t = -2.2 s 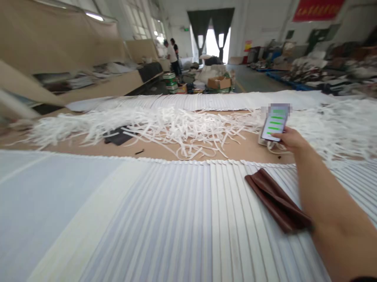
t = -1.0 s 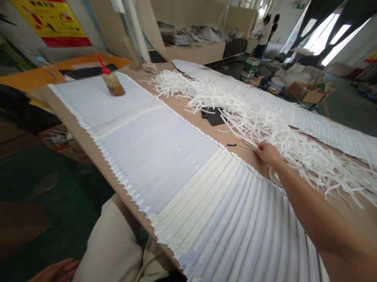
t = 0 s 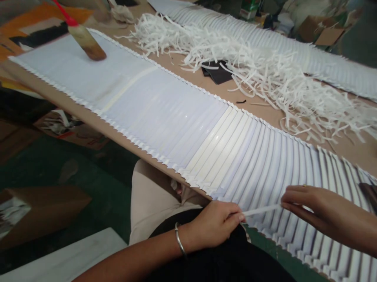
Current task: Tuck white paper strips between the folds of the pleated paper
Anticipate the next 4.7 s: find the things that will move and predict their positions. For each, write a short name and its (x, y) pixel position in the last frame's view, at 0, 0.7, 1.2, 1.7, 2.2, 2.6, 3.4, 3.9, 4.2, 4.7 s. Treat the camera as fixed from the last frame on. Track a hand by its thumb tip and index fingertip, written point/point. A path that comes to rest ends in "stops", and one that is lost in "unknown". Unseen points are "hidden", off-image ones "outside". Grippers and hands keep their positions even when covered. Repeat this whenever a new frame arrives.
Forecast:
white paper strip: (272, 208) (225, 185) (226, 172) (226, 170) (234, 151) (232, 153) (232, 151) (231, 152) hidden hidden
white paper strip: hidden hidden hidden hidden hidden hidden hidden hidden (252, 97) (263, 136)
left hand: (247, 216)/(246, 230) (217, 200)/(218, 210) (206, 202)/(210, 209) (207, 198)/(215, 186) (204, 198)/(213, 186) (204, 199)/(213, 186) (202, 196)/(214, 185) (201, 195)/(214, 185) (201, 194)/(214, 187) (220, 193)/(227, 191)

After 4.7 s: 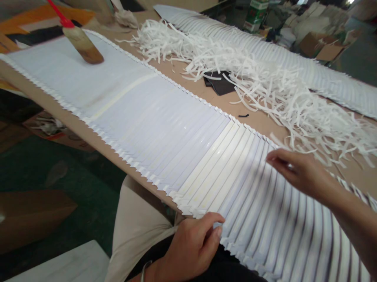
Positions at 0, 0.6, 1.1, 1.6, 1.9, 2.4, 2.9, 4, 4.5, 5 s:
white paper strip: (268, 159) (229, 223) (213, 202) (212, 198) (229, 174) (228, 168) (228, 168) hidden hidden hidden
white paper strip: hidden hidden hidden hidden hidden hidden hidden (259, 110) (290, 142) (276, 222)
left hand: (218, 229)/(225, 225) (221, 231)/(216, 241) (194, 227)/(198, 232) (195, 227)/(204, 210) (194, 226)/(203, 209) (193, 225)/(202, 210) (191, 225)/(202, 209) (191, 221)/(198, 212) (197, 217)/(206, 215) (241, 235)/(240, 250)
right hand: (268, 163)/(265, 163) (230, 223)/(234, 227) (215, 200)/(218, 203) (214, 197)/(218, 200) (237, 168)/(239, 170) (237, 156)/(240, 157) (251, 134)/(253, 136) (261, 114)/(258, 112) (291, 137)/(293, 140) (286, 222)/(289, 224)

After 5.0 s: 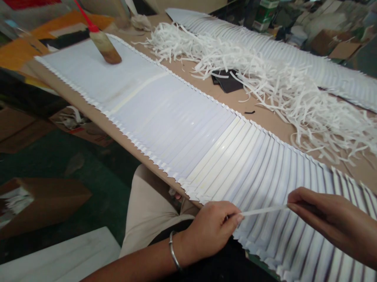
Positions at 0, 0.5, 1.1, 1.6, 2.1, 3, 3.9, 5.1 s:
white paper strip: (277, 208) (216, 200) (213, 180) (215, 176) (227, 156) (224, 154) hidden hidden
short white paper strip: hidden hidden hidden hidden hidden hidden (268, 108) (243, 204)
left hand: (244, 218)/(242, 231) (211, 206)/(210, 219) (193, 206)/(200, 204) (194, 206)/(202, 190) (191, 205)/(200, 192) (189, 202)/(199, 191) unknown
right hand: (287, 208)/(290, 212) (219, 198)/(222, 201) (216, 179)/(218, 181) (218, 173)/(221, 175) (237, 144)/(240, 146) (249, 124)/(253, 127) (270, 109)/(270, 108) (263, 194)/(268, 201)

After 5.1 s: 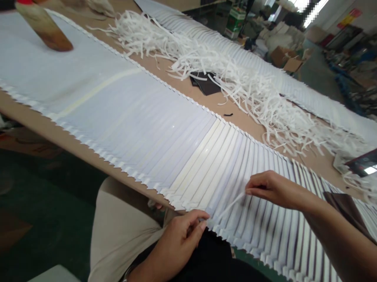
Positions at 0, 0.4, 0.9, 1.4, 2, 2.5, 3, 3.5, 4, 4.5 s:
short white paper strip: (231, 206) (246, 201) stops
white paper strip: hidden (267, 137) (251, 164) (233, 182) (191, 194) (191, 183) (198, 169) (204, 155) stops
left hand: (206, 220)/(209, 224) (199, 219)/(203, 218) (218, 203)/(227, 189) (211, 209)/(213, 221) (183, 203)/(187, 212) (173, 211)/(180, 204) (176, 210)/(183, 192) (174, 209)/(182, 194) (172, 210)/(181, 193) (171, 209)/(181, 193)
right hand: (246, 192)/(250, 197) (265, 139)/(269, 144) (257, 167)/(258, 172) (241, 174)/(243, 177) (195, 192)/(198, 194) (195, 181)/(198, 183) (201, 166)/(204, 168) (216, 140)/(218, 142) (221, 131)/(223, 133) (225, 123)/(225, 125)

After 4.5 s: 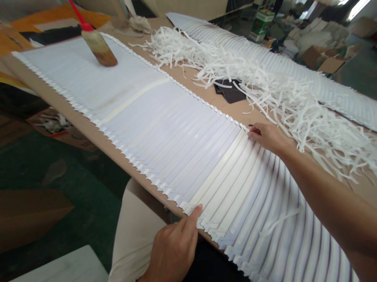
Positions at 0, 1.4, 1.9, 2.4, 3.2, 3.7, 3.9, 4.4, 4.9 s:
white paper strip: hidden (300, 143) (235, 218) (260, 192) (202, 198) (205, 192) (205, 190) (222, 167) (221, 163)
left hand: (190, 225)/(200, 208) (201, 233)/(213, 223) (234, 224)/(237, 230) (219, 233)/(217, 256) (191, 220)/(193, 232) (188, 224)/(197, 207) (188, 222)/(197, 203) (186, 221)/(196, 204) (185, 221)/(196, 203)
right hand: (250, 133)/(250, 136) (302, 149)/(300, 151) (242, 219)/(246, 227) unknown

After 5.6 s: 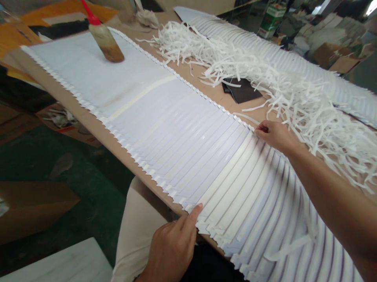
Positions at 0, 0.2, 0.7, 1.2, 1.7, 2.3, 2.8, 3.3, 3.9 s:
white paper strip: hidden hidden hidden (257, 112) (238, 227) (204, 204) (208, 190) (218, 175) (224, 163)
left hand: (189, 225)/(200, 207) (190, 224)/(200, 207) (190, 224)/(200, 207) (189, 222)/(194, 209) (233, 227)/(236, 234) (192, 222)/(195, 227) (187, 224)/(196, 209) (187, 219)/(196, 201) (184, 218)/(194, 202)
right hand: (257, 132)/(257, 134) (255, 131)/(257, 134) (255, 131)/(256, 130) (259, 116)/(259, 118) (253, 234)/(243, 234) (210, 202)/(212, 205) (211, 187)/(213, 189) (223, 171)/(225, 174) (239, 144)/(241, 145)

